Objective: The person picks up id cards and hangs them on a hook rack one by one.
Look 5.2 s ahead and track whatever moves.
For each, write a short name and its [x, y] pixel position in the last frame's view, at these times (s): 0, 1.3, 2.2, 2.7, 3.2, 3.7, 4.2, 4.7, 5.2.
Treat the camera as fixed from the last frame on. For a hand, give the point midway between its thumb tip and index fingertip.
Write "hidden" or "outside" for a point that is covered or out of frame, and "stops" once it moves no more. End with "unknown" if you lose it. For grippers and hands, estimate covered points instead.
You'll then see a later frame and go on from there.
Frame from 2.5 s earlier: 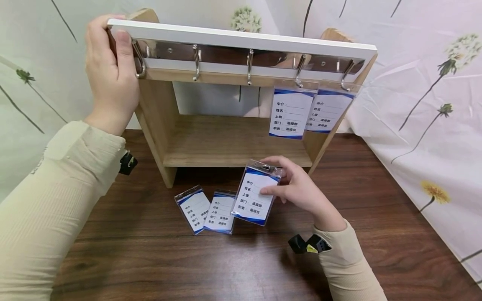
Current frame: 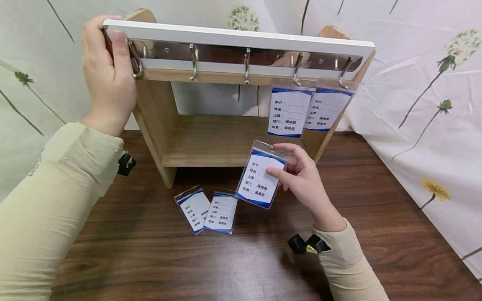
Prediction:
blue and white ID card in clear holder: [261, 176] [263, 171] [263, 156] [260, 144] [251, 130] [246, 113] [247, 112] [247, 113] [245, 107]
right hand: [261, 159] [263, 153] [267, 132] [261, 127] [249, 107] [242, 88] [241, 85] stops

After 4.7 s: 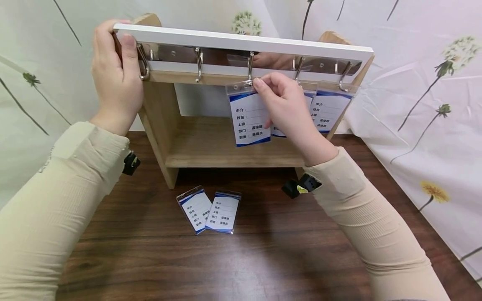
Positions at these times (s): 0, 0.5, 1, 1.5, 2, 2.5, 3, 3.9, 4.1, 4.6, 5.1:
right hand: [243, 86] [243, 84] [253, 101] [262, 129] [257, 148] [247, 158] [237, 165] [221, 182] [222, 185] [223, 191] [220, 200]

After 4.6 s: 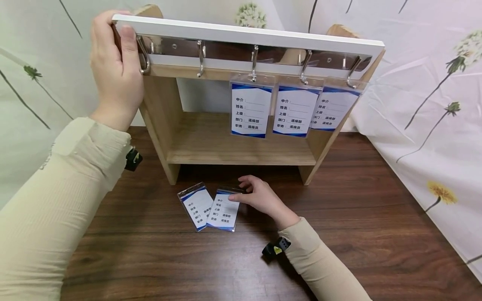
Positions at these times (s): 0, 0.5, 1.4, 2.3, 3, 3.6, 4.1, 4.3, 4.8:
blue and white ID card in clear holder: [224, 210] [224, 209] [224, 217] [227, 208] [222, 202] [218, 186] [211, 167] [208, 152] [202, 120]
right hand: [224, 188] [222, 197] [222, 205] [222, 190] [218, 184] [212, 164] [204, 144] [201, 129] [194, 94]

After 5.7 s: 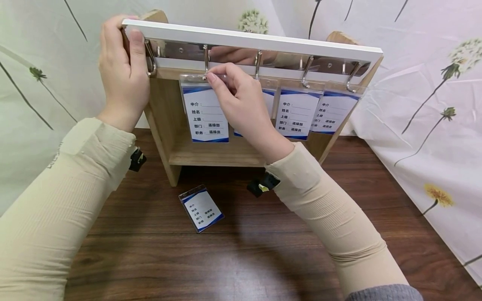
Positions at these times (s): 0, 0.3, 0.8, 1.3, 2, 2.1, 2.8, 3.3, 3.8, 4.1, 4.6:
right hand: [198, 77] [198, 76] [199, 74] [200, 74] [215, 90] [216, 94] [228, 123] [231, 138] [230, 149] [226, 153] [218, 164]

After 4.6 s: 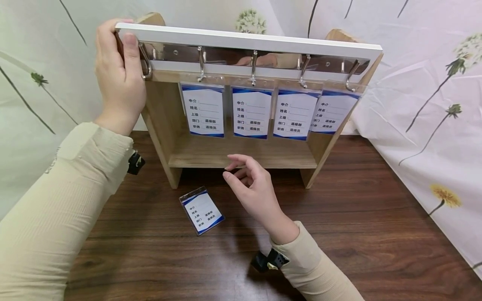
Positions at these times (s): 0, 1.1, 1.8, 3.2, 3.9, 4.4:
right hand: [216, 166] [208, 191] [204, 203] [200, 203] [193, 211] [198, 214]

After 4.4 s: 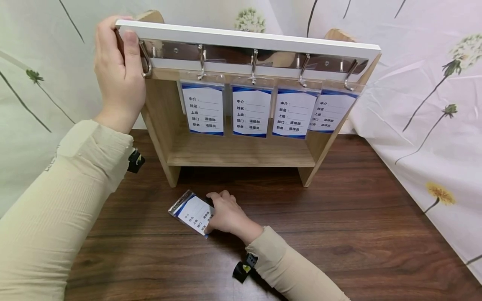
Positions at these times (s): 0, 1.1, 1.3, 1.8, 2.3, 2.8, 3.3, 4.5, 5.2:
blue and white ID card in clear holder: [193, 212] [192, 214] [193, 219] [193, 221] [193, 215] [196, 198] [197, 186] [198, 160] [167, 122]
right hand: [197, 213] [194, 216] [196, 218] [196, 219] [196, 211] [199, 197] [202, 187] [204, 165] [177, 129]

